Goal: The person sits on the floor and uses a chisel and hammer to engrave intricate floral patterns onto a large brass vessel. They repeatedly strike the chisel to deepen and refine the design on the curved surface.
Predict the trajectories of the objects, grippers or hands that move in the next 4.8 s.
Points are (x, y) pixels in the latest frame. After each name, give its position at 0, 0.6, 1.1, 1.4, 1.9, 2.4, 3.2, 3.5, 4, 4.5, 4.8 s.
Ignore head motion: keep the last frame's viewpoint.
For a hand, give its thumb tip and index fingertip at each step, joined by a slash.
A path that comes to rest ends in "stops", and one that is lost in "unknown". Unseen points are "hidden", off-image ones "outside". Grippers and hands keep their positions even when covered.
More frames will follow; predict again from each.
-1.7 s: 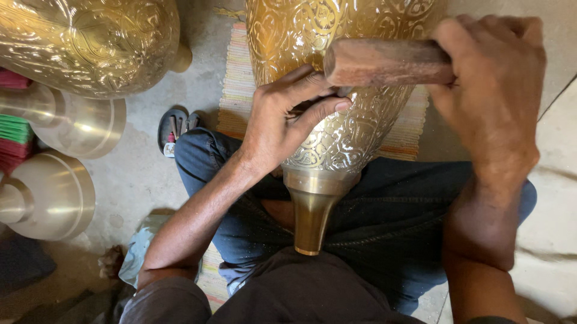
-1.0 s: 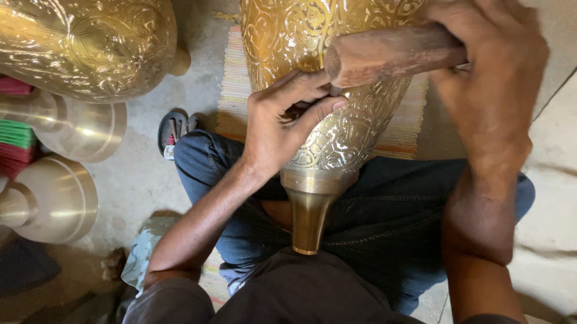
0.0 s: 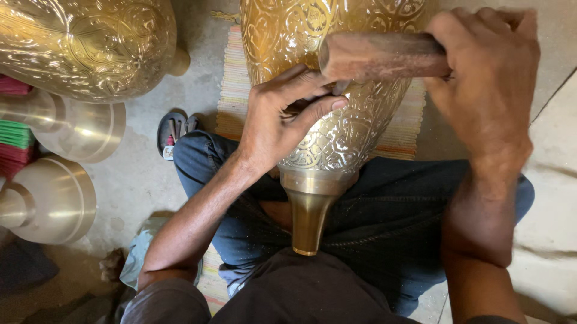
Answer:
wooden mallet stick: (419, 56) (449, 41) (442, 39) (417, 60) (510, 27) (438, 38) (436, 39) (418, 55) (419, 54) (498, 29) (432, 42)
right hand: (417, 63)/(437, 47) (409, 60)/(423, 49) (414, 61)/(425, 53) (410, 69)/(430, 44) (441, 48)/(462, 22) (430, 62)/(450, 53) (400, 62)/(421, 58) (411, 61)/(431, 50) (417, 62)/(436, 54) (421, 48)/(441, 38) (418, 60)/(437, 57)

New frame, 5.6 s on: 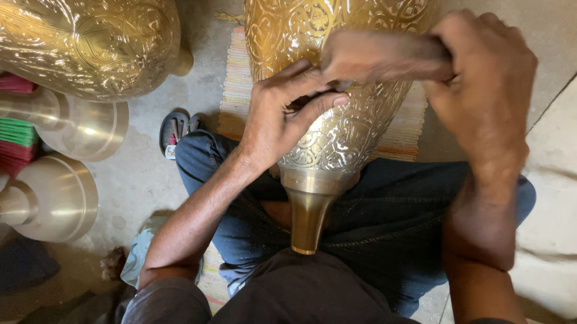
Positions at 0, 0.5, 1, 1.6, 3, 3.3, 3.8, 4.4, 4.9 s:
wooden mallet stick: (420, 57) (424, 50) (433, 38) (432, 46) (454, 40) (428, 59) (458, 42) (423, 64) (427, 103)
small metal chisel: (342, 86) (342, 79) (343, 78) (345, 78) (345, 76) (342, 80) (344, 73) (342, 79) (230, 63)
left hand: (339, 104)/(341, 78) (337, 102)/(340, 72) (339, 103)/(338, 69) (340, 102)/(341, 72) (341, 101)/(340, 69) (339, 95)/(337, 71) (340, 97)/(336, 64) (340, 95)/(341, 67) (235, 55)/(239, 48)
right hand: (412, 61)/(430, 52) (421, 56)/(437, 39) (424, 53)/(450, 56) (414, 65)/(443, 56) (417, 70)/(443, 67) (420, 65)/(446, 55) (426, 73)/(444, 60) (429, 71)/(454, 46) (406, 71)/(430, 60)

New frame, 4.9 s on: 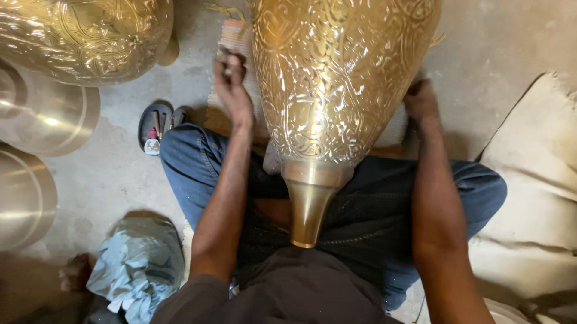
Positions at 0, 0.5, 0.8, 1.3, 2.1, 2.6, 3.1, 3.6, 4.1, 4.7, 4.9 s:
large engraved brass vessel: (335, 83) (336, 75) (342, 76) (339, 70) (340, 67) (339, 71) (338, 68) (348, 82) stops
wooden mallet stick: (412, 106) (417, 105) (422, 104) (422, 104) (422, 104) (422, 104) (422, 104) (446, 45) (450, 38) (496, 51) (477, 49)
small metal chisel: (225, 54) (238, 39) (245, 31) outside (241, 30) (240, 33) (234, 10) (344, 83) stops
left hand: (232, 46)/(235, 41) (274, 32)/(299, 28) (249, 25)/(236, 21) (241, 4)/outside (239, 17)/(246, 14) (244, 24)/(242, 22) (238, 8)/(244, 5) (346, 98)/(345, 76) (339, 104)/(336, 80) (341, 104)/(341, 81) (342, 103)/(343, 78)
right hand: (392, 77)/(412, 69) (463, 17)/outside (435, 38)/(397, 27) (390, 49)/(366, 46) (458, 11)/outside (443, 21)/(426, 3) (402, 32)/(401, 21) (426, 46)/(448, 36) (414, 66)/(427, 34) (429, 62)/(447, 60) (423, 66)/(446, 53)

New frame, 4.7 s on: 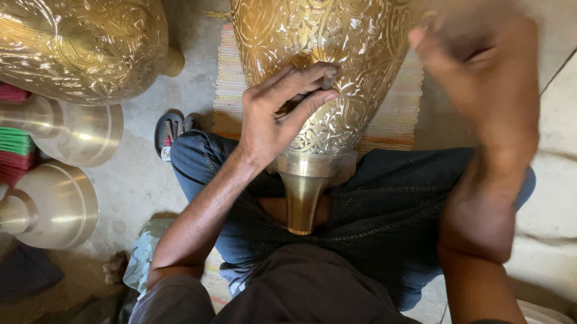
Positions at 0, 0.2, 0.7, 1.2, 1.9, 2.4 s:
wooden mallet stick: (464, 27) (445, 27) (426, 31) (422, 43) (422, 49) (453, 22)
left hand: (327, 99)/(325, 75) (328, 98)/(325, 72) (324, 88)/(318, 62) (328, 95)/(323, 72) (327, 96)/(327, 71) (331, 90)/(327, 65)
right hand: (415, 43)/(435, 38) (412, 48)/(432, 31) (432, 57)/(449, 27) (419, 33)/(435, 33) (421, 57)/(437, 41) (431, 46)/(455, 3)

